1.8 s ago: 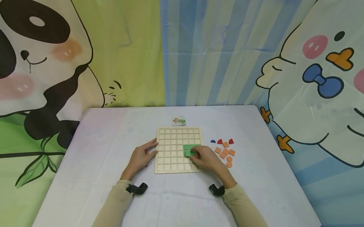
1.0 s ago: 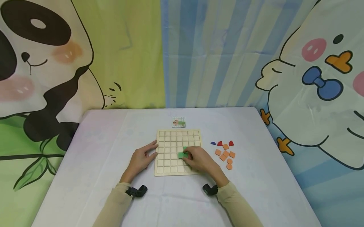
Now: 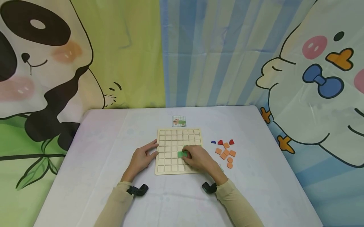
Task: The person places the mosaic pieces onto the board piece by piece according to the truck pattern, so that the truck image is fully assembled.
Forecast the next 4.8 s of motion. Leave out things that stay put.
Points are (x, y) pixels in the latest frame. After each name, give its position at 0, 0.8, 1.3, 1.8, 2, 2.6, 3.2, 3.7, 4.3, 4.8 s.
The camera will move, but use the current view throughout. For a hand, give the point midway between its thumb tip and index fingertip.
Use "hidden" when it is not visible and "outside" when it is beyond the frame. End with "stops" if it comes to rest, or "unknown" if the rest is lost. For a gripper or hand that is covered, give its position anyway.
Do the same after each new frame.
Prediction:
green square tile: hidden hidden hidden (220, 170) (220, 170) (219, 170) (218, 168) (210, 164) (203, 159) (197, 155)
right hand: (180, 156) (201, 160) (214, 167) (218, 171) (220, 172) (221, 173) (218, 171) (211, 167) (203, 162) (198, 158)

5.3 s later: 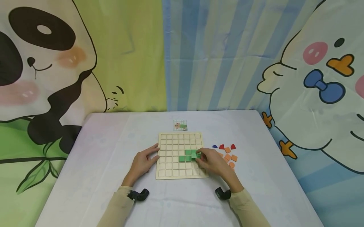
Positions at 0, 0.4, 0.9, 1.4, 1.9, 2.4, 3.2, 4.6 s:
green square tile: (194, 156) (190, 153) (187, 153) (183, 152) stops
right hand: (194, 158) (191, 156) (187, 155) (183, 155) (181, 154) (181, 154) (182, 154) (219, 157)

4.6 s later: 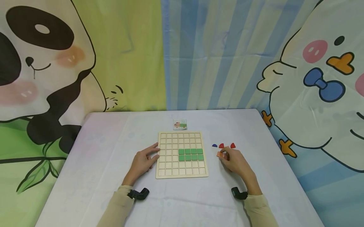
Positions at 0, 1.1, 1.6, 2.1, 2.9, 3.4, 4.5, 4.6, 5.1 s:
orange square tile: (220, 154) (219, 154) (213, 153) (205, 154) (193, 155) (187, 156) (176, 158) stops
right hand: (219, 156) (220, 157) (215, 155) (206, 156) (193, 158) (186, 158) (176, 159) stops

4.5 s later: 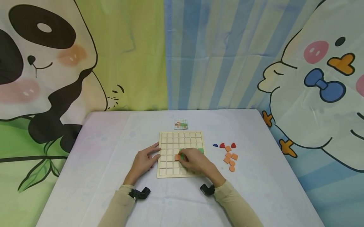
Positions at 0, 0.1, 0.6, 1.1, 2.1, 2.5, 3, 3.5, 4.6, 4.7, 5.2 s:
orange square tile: (235, 157) (235, 157) (235, 157) (235, 157) (234, 157) (234, 156) (235, 156) (234, 156) (219, 155) (218, 155) (210, 155)
right hand: (177, 159) (176, 159) (175, 159) (181, 159) (225, 157) (234, 158) (236, 159) (236, 159) (221, 157) (219, 157) (212, 158)

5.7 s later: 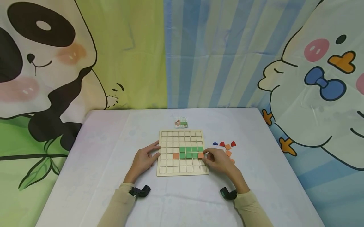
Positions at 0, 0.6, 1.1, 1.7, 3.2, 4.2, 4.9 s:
orange square tile: (201, 156) (188, 157) (181, 159) (174, 158) (170, 156) stops
right hand: (202, 158) (188, 160) (181, 160) (174, 159) (169, 157) (181, 154) (214, 147)

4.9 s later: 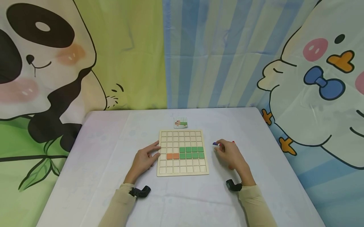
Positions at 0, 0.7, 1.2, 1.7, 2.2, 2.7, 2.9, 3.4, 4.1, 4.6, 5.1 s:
orange square tile: (228, 147) (227, 147) (228, 147) (228, 147) (228, 147) (225, 146) (219, 148) (206, 149) (190, 152) (180, 154) (170, 156)
right hand: (214, 147) (229, 147) (228, 148) (229, 148) (229, 149) (226, 148) (220, 150) (206, 151) (189, 154) (180, 156) (170, 157)

